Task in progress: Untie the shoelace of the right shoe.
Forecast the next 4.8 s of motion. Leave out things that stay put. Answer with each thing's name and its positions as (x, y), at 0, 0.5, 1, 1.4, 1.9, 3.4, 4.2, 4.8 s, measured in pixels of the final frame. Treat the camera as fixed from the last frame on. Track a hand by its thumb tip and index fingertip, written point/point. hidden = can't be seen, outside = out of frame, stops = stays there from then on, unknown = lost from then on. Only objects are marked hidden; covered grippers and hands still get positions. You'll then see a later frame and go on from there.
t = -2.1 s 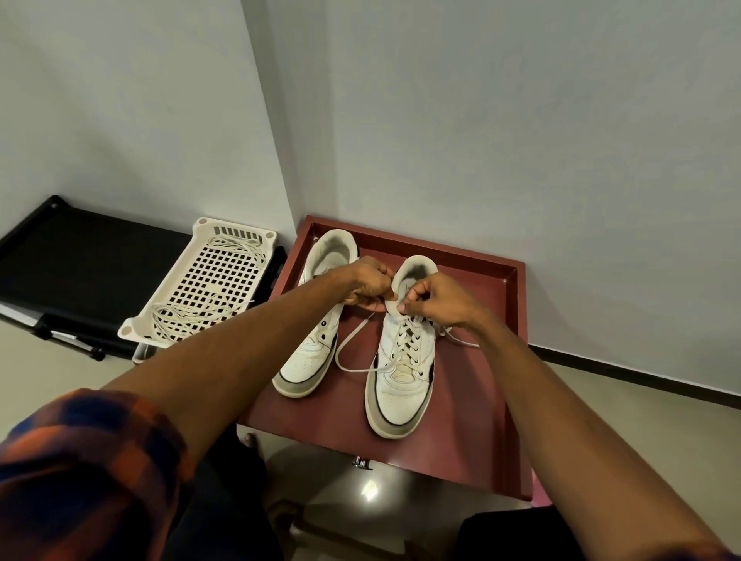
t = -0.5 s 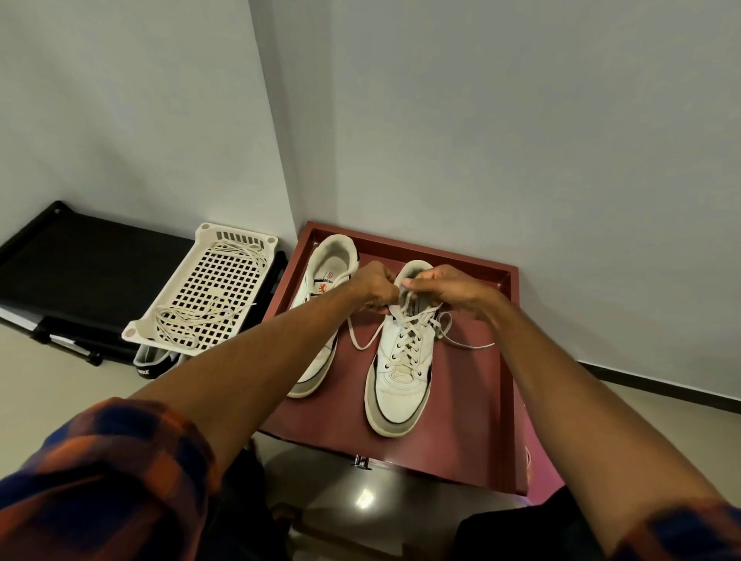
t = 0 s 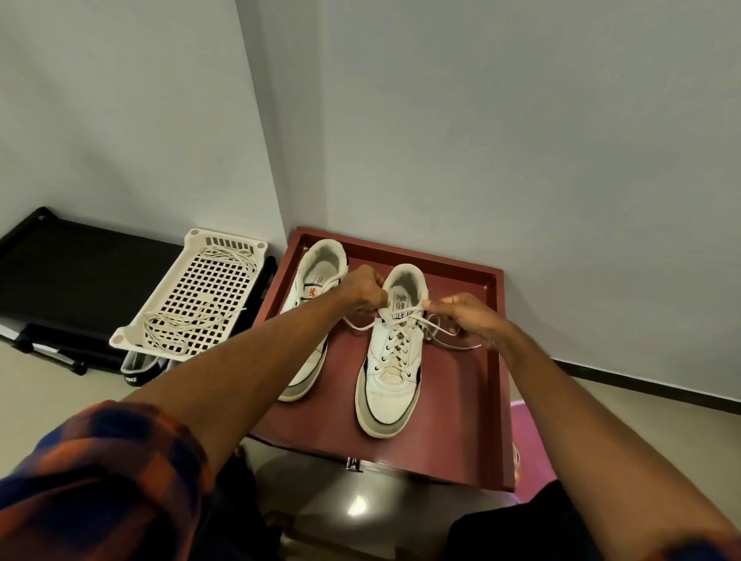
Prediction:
white shoelace: (405, 327) (404, 327) (401, 327) (419, 326) (406, 328) (404, 329) (406, 330) (422, 339)
left hand: (384, 306)/(388, 301) (386, 306)/(389, 299) (391, 307)/(390, 299) (387, 306)/(387, 298) (392, 296)/(383, 282) (403, 316)/(401, 313) stops
right hand: (423, 301)/(440, 321) (437, 294)/(438, 286) (404, 301)/(401, 305) (494, 310)/(489, 308) (417, 331)/(408, 301) (416, 344)/(412, 342) (443, 346)/(442, 357) (485, 374)/(496, 404)

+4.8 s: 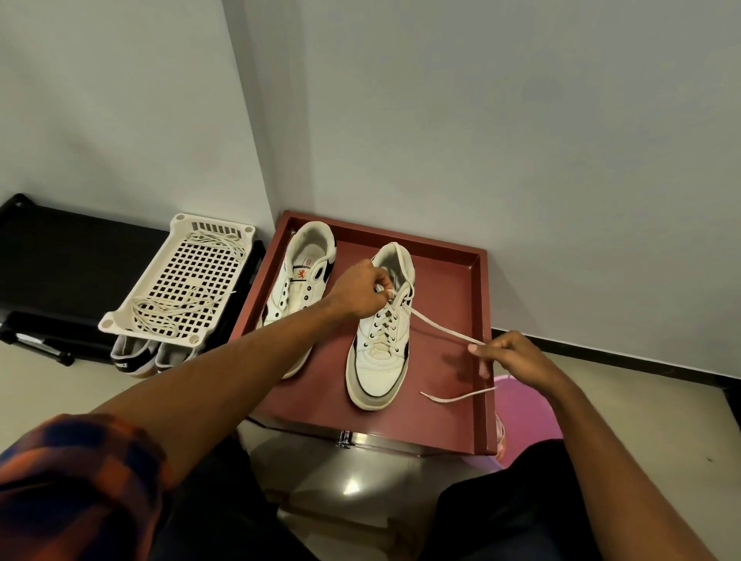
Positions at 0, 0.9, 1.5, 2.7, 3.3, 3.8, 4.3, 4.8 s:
white shoelace: (409, 317) (388, 311) stops
left hand: (390, 293)/(387, 293) (359, 295)/(363, 294) (388, 296)/(391, 304) (388, 293)/(384, 301) (403, 295)/(402, 289) (368, 300)/(359, 296) (397, 292)/(385, 287) (362, 277)/(355, 278)
right hand: (468, 347)/(478, 375) (398, 280)/(407, 291) (401, 282)/(408, 290) stops

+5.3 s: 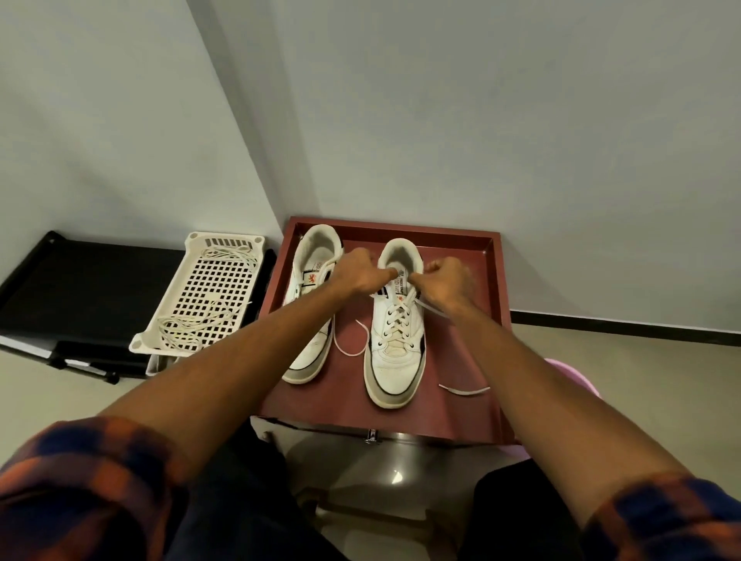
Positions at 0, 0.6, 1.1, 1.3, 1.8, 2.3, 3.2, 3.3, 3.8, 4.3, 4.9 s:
white sneaker with grey toe trim: (396, 325) (395, 332) (404, 329) (405, 331) (402, 333) (409, 324) stops
white shoelace: (399, 311) (400, 320) (407, 315) (408, 317) (408, 319) (422, 309) (413, 315) (413, 315) (412, 312) (411, 313) (419, 310)
left hand: (397, 271)/(375, 266) (382, 291)/(384, 291) (385, 287)/(386, 281) (387, 287)/(389, 285) (392, 288)/(393, 283) (386, 287)/(385, 279) (392, 288)/(390, 279) stops
right hand: (407, 273)/(419, 280) (393, 305)/(401, 300) (399, 300)/(406, 301) (404, 303)/(415, 304) (399, 302)/(410, 313) (443, 300)/(448, 316) (437, 275)/(432, 261) (420, 282)/(414, 272) (421, 298)/(424, 301) (419, 289)/(418, 272) (456, 308)/(459, 312)

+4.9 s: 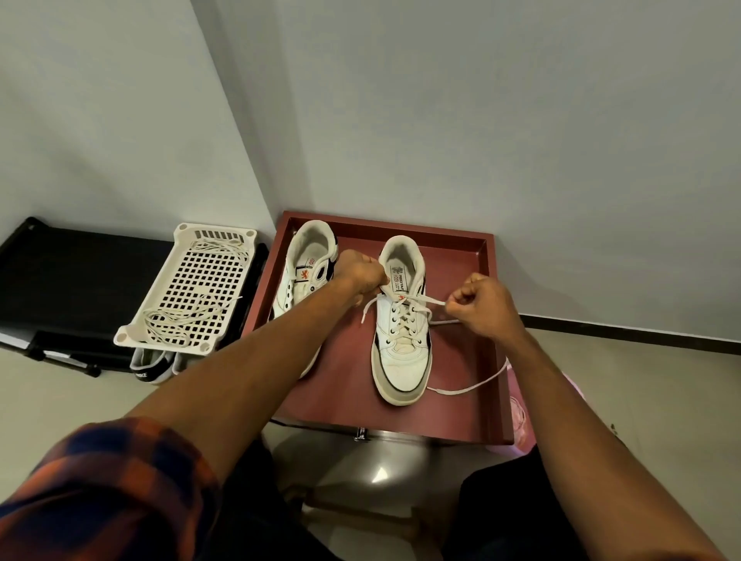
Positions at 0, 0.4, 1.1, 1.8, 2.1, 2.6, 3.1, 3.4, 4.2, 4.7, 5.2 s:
left hand: (385, 286)/(385, 277) (383, 284)/(385, 277) (390, 282)/(384, 274) (401, 293)/(406, 295) (393, 300)/(395, 295) (407, 292)/(406, 300) (365, 303)/(369, 306) (406, 289)/(410, 284) (410, 295)/(409, 279) (389, 303)/(390, 301) (409, 291)/(412, 292)
right hand: (448, 307)/(451, 311) (392, 288)/(395, 277) (456, 336)/(453, 335) (413, 270)/(427, 284) (422, 278)/(428, 285) (416, 275)/(424, 286) stops

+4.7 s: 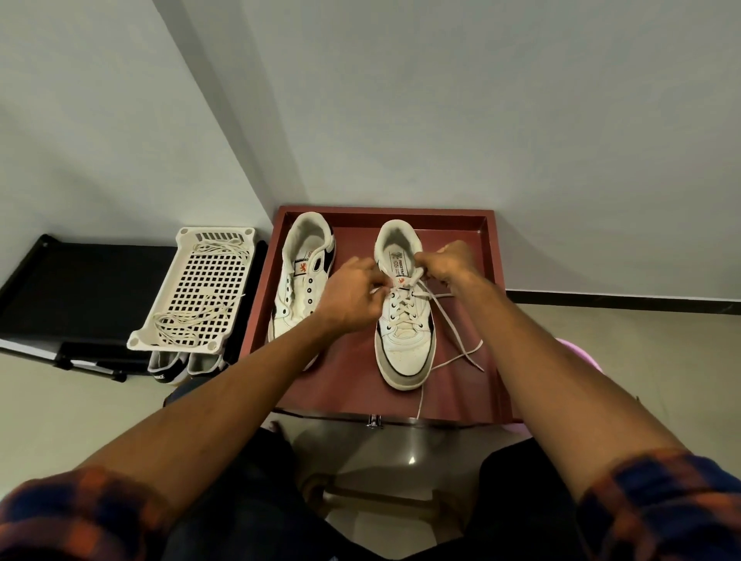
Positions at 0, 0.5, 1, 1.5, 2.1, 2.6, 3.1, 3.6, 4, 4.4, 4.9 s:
left hand: (386, 288)/(387, 287) (406, 275)/(410, 276) (368, 293)/(364, 295) (396, 273)/(400, 279) (370, 284)/(371, 279) (393, 278)/(393, 281) (410, 273)/(412, 259) (395, 277)/(402, 278) (365, 272)/(377, 278) (392, 277)/(381, 278) (376, 278)/(383, 264)
right hand: (413, 261)/(422, 267) (414, 262)/(420, 269) (411, 262)/(420, 268) (410, 261)/(420, 269) (411, 261)/(420, 267) (411, 260)/(421, 269) (408, 260)/(420, 270) (414, 267)/(422, 273) (417, 267)/(425, 275) (408, 262)/(417, 272) (403, 259)/(396, 253)

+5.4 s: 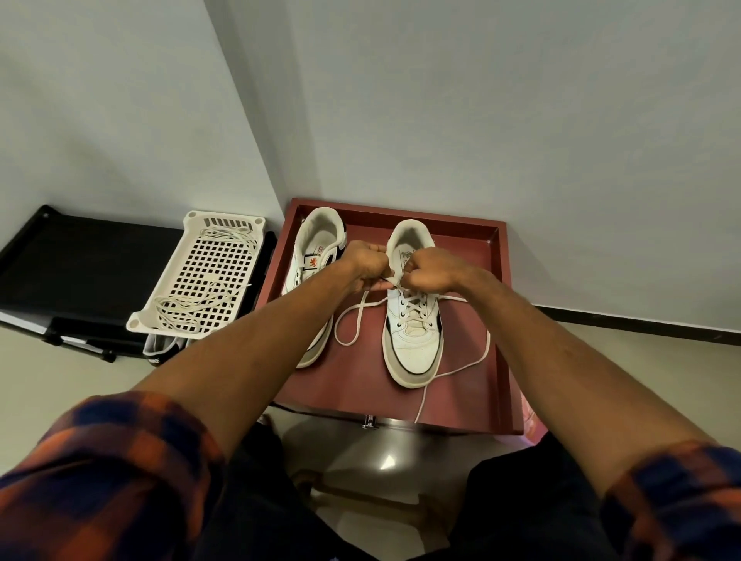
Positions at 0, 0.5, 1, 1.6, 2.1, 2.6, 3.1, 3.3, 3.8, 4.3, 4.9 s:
right hand: (405, 284)/(413, 293) (416, 298)/(423, 296) (405, 296)/(417, 300) (408, 293)/(416, 300) (416, 283)/(420, 294) (464, 281)/(459, 275) (409, 295)/(409, 297) (444, 301)/(441, 301) (425, 288)/(420, 286) (446, 312)/(454, 313) (411, 295)/(406, 292)

